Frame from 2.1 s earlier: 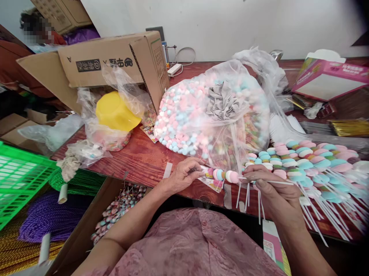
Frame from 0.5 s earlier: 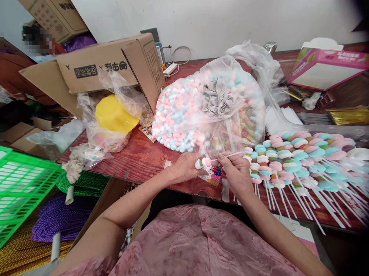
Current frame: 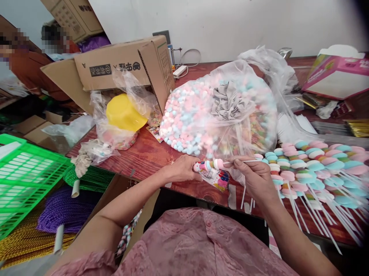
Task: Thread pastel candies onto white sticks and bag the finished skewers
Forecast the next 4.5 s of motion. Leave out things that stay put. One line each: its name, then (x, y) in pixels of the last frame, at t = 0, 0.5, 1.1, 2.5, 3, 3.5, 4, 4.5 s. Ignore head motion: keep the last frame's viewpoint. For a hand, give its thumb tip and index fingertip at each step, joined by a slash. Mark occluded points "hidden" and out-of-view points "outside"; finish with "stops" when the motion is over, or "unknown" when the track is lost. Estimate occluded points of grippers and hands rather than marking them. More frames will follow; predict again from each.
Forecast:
pastel candy skewer with pink end: (214, 164) (212, 168) (211, 172) (212, 169) (211, 165) (211, 180) (207, 185) (208, 180)
clear printed candy wrapper: (208, 174) (208, 176) (206, 177) (209, 176) (206, 171) (203, 186) (204, 187) (206, 181)
left hand: (203, 181)/(203, 172) (209, 179)/(207, 172) (217, 195)/(216, 182) (215, 185)/(214, 175) (211, 179)/(207, 173) (207, 212)/(201, 197) (216, 212)/(211, 194) (220, 203)/(220, 189)
right hand: (234, 160)/(230, 160) (229, 160)/(227, 162) (225, 166)/(221, 169) (220, 154)/(221, 164) (225, 157)/(222, 161) (230, 174)/(224, 179) (217, 177)/(215, 183) (219, 163)/(218, 168)

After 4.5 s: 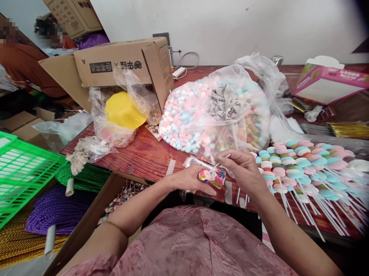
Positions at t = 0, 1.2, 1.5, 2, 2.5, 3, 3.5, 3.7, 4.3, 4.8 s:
pastel candy skewer with pink end: (207, 175) (205, 173) (205, 178) (198, 180) (200, 184) (216, 178) (210, 183) (201, 192) (212, 172) (217, 178)
clear printed candy wrapper: (205, 176) (202, 175) (201, 181) (195, 182) (197, 187) (216, 182) (208, 185) (199, 194) (210, 174) (215, 179)
left hand: (219, 197)/(218, 184) (209, 196)/(206, 185) (208, 206)/(205, 193) (213, 192)/(209, 183) (207, 170)/(204, 178) (215, 167)/(217, 170) (226, 172)/(219, 181) (225, 185)/(212, 192) (221, 180)/(219, 187) (223, 183)/(221, 190)
right hand: (218, 158)/(217, 163) (225, 151)/(226, 161) (222, 152)/(222, 159) (206, 164)/(208, 173) (210, 162)/(209, 169) (219, 164)/(216, 168) (238, 172)/(226, 163) (230, 184)/(216, 179) (231, 181)/(222, 176) (228, 187)/(225, 186)

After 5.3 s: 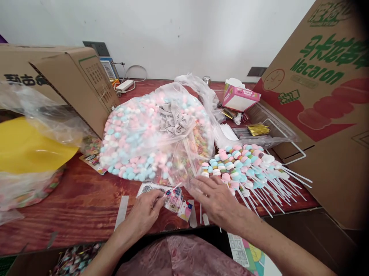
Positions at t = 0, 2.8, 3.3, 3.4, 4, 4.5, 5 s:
pastel candy skewer with pink end: (163, 199) (173, 194) (172, 194) (171, 195) (167, 199) (161, 211) (161, 207)
clear printed candy wrapper: (161, 201) (172, 196) (171, 196) (170, 197) (165, 201) (158, 216) (159, 213)
left hand: (167, 197)/(165, 206) (170, 196)/(170, 204) (170, 195)/(170, 203) (169, 195)/(169, 203) (170, 198)/(169, 207) (167, 203)/(165, 210) (169, 195)/(169, 199)

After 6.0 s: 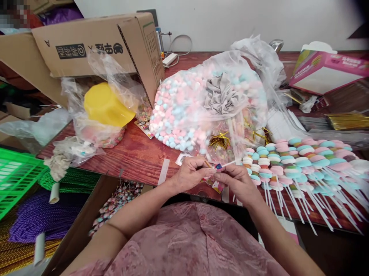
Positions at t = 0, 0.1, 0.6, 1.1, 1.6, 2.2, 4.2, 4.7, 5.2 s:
pastel candy skewer with pink end: (208, 173) (207, 179) (192, 202) (200, 199) (200, 163) (151, 209) hidden hidden hidden
clear printed candy wrapper: (206, 175) (205, 181) (188, 202) (198, 198) (199, 161) (149, 209) hidden hidden hidden
single gold twist tie: (209, 164) (210, 168) (209, 194) (206, 190) (203, 185) hidden hidden hidden hidden
left hand: (219, 171)/(212, 178) (220, 176)/(212, 181) (211, 219)/(205, 209) (210, 198)/(201, 179) (212, 169)/(216, 162) (146, 207)/(147, 216) (201, 168)/(202, 170) (203, 172)/(202, 175) (198, 174)/(199, 179)
right hand: (213, 174)/(212, 177) (213, 178)/(213, 182) (221, 209)/(207, 208) (215, 209)/(214, 212) (210, 180)/(213, 189) (164, 205)/(162, 211) (322, 202)/(308, 188) unknown

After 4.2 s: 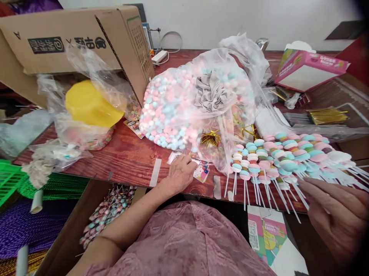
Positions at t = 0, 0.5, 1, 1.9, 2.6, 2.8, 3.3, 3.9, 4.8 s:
pastel candy skewer with blue end: hidden hidden (242, 187) hidden (217, 169) (216, 171) (216, 178) (215, 178) (202, 185)
clear printed candy wrapper: (188, 162) (188, 162) (188, 164) (190, 163) (193, 165) (196, 170) (201, 180) (201, 178) (198, 187)
left hand: (192, 166)/(193, 168) (194, 170)/(194, 174) (189, 172)/(191, 177) (190, 170)/(192, 171) (192, 170)/(192, 169) (200, 180)/(201, 166) (215, 200)/(206, 188) (219, 198)/(209, 183) (212, 199)/(220, 167)

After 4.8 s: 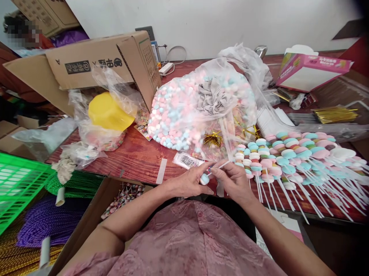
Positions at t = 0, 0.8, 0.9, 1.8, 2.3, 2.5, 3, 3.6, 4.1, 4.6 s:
pastel candy skewer with blue end: (204, 180) (196, 182) (196, 181) (198, 171) (200, 184) (198, 190) (199, 190) (193, 187) (193, 172) (185, 169)
clear printed candy wrapper: (201, 182) (195, 184) (195, 182) (198, 172) (199, 188) (195, 194) (198, 191) (191, 188) (192, 174) (183, 172)
left hand: (213, 194)/(222, 165) (213, 198)/(207, 187) (213, 195)/(208, 185) unknown
right hand: (211, 168)/(213, 176) (203, 170)/(204, 175) (204, 169)/(204, 171) (204, 170)/(204, 163) (208, 166)/(205, 168) (216, 162)/(211, 162) (208, 188)/(208, 193) (206, 185)/(205, 191) (244, 129)/(239, 130) (236, 124)/(234, 129)

